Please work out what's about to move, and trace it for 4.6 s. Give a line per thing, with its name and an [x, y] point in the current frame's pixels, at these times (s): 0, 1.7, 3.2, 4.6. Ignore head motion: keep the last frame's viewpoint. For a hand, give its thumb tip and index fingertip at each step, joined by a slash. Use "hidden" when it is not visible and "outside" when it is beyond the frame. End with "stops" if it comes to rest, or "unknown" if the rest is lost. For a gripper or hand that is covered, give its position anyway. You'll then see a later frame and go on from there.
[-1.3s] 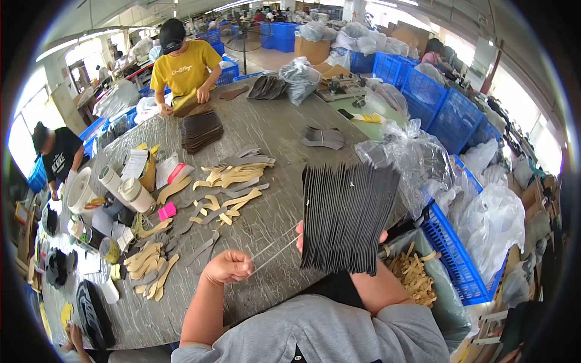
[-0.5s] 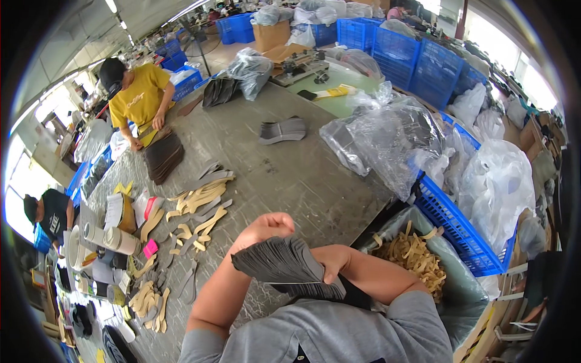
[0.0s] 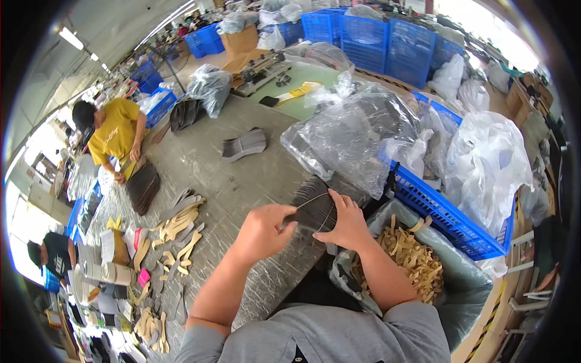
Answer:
thick stack of dark gray pieces: [315, 205] [471, 143] [345, 220] hidden
thin white elastic band: [320, 201] [470, 142] [343, 233] hidden
translucent white plastic bag: hidden hidden [342, 188] [264, 226]
left hand: [293, 222]/[293, 215] [318, 343]/[321, 340] [288, 211]/[299, 190] [308, 339]/[324, 290]
right hand: [317, 236]/[331, 190] [490, 154]/[462, 128] [354, 245]/[343, 204] [286, 214]/[266, 196]

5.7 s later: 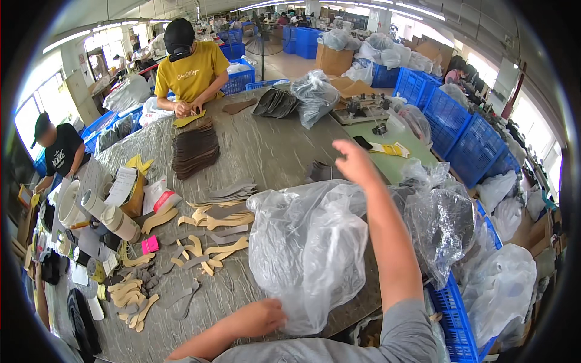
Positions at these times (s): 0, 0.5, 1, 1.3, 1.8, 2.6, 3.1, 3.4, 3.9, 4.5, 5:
translucent white plastic bag: [307, 250] [318, 232] [305, 200] [302, 186] [337, 165] stops
stack of curved gray pieces: [321, 172] [335, 170] [337, 169] [369, 163] [338, 262] [271, 299] [278, 305] [291, 354] [274, 299] [269, 294] [242, 298]
thin white elastic band: hidden hidden hidden [369, 163] [341, 267] [303, 291] [280, 304] [290, 352] hidden hidden hidden
left hand: [277, 325]/[282, 317] [317, 274]/[326, 251] [312, 236]/[315, 217] [315, 215]/[321, 201] [330, 253]/[331, 239] [274, 314]/[270, 311] [260, 304]/[259, 311] [231, 314]/[227, 315] [158, 261]/[153, 258] [256, 326]/[248, 286] [236, 297]/[230, 273]
right hand: [337, 162]/[333, 140] [337, 177]/[344, 155] [339, 182]/[356, 170] [371, 171]/[381, 161] [335, 275]/[342, 254] [283, 320]/[289, 286] [290, 323]/[291, 288] [320, 355]/[290, 327] [294, 332]/[283, 288] [266, 310]/[260, 296] [250, 316]/[241, 285]

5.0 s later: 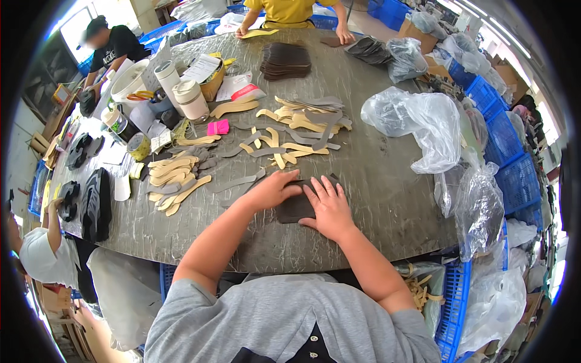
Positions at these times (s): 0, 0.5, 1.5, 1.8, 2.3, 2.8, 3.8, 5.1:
curved gray strip: [237, 182] [237, 182] [237, 182] [237, 182] [237, 182] [258, 176] [284, 230] hidden
left hand: [297, 199]/[298, 175] [284, 165]/[283, 163] [243, 202]/[247, 198] [281, 232]/[285, 226] [304, 240]/[300, 208] [250, 184]/[246, 176] [285, 229]/[295, 228] [284, 218]/[288, 210]
right hand: [302, 223]/[308, 187] [299, 225]/[308, 190] [291, 233]/[303, 187] [326, 229]/[329, 214] [303, 257]/[310, 214] [289, 234]/[291, 215] [293, 234]/[289, 234] [318, 225]/[318, 226]

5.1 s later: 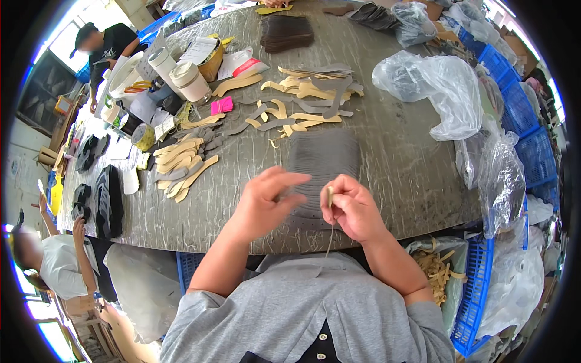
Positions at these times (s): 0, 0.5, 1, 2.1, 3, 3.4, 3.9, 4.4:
curved gray strip: hidden [312, 217] [320, 225] [314, 223] [377, 187] [382, 189] stops
tan backing paper strip: [330, 213] [397, 237] hidden hidden hidden hidden hidden hidden
left hand: [296, 193]/[299, 185] [273, 212]/[270, 209] [290, 219]/[286, 219] [294, 216]/[286, 215] [325, 226]/[315, 187] [338, 253]/[323, 182] [338, 248]/[319, 182] [340, 257]/[327, 185]
right hand: [334, 199]/[334, 200] [404, 203]/[406, 199] [348, 229]/[352, 228] [345, 232]/[338, 224] [394, 195]/[399, 185] [326, 223]/[326, 219] stops

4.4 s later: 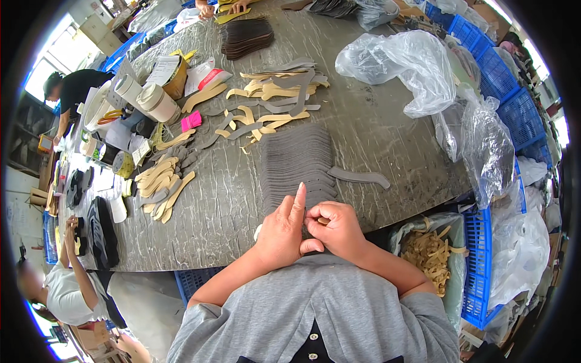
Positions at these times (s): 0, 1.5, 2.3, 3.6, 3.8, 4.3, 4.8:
tan backing paper strip: [322, 221] [346, 220] hidden [342, 239] [339, 239] [345, 245] [337, 213]
left hand: [325, 254]/[300, 183] [272, 212]/[268, 211] [273, 210]/[270, 208] [302, 221]/[295, 214] [299, 223]/[292, 217] [306, 225]/[298, 218] [288, 224]/[289, 212]
right hand: [307, 220]/[310, 219] [332, 216]/[336, 213] [330, 224]/[313, 217] [315, 222]/[317, 223] [312, 224]/[316, 227] [316, 218]/[316, 221] [327, 215]/[330, 207]

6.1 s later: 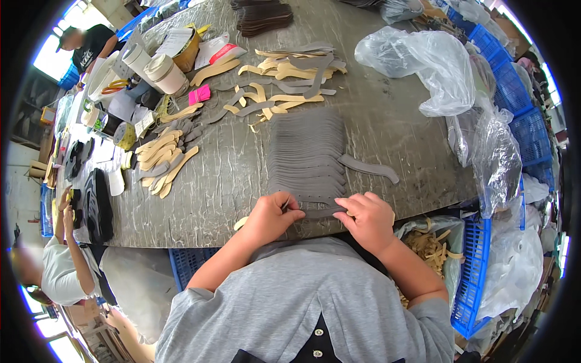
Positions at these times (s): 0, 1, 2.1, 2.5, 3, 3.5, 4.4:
curved gray strip: [320, 212] [351, 162] [380, 147] stops
curved gray strip: hidden hidden [309, 205] [347, 213] [362, 226] [377, 238] [316, 226]
left hand: [301, 215]/[294, 212] [284, 179]/[296, 175] [316, 219]/[323, 191] [300, 202]/[306, 198] [286, 203]/[286, 202] [295, 200]/[295, 198] [303, 207]/[302, 203]
right hand: [338, 216]/[341, 204] [360, 172]/[356, 159] [316, 208]/[318, 211] [372, 200]/[373, 197] [393, 333]/[377, 323] [378, 225]/[361, 214] [315, 215]/[314, 209]

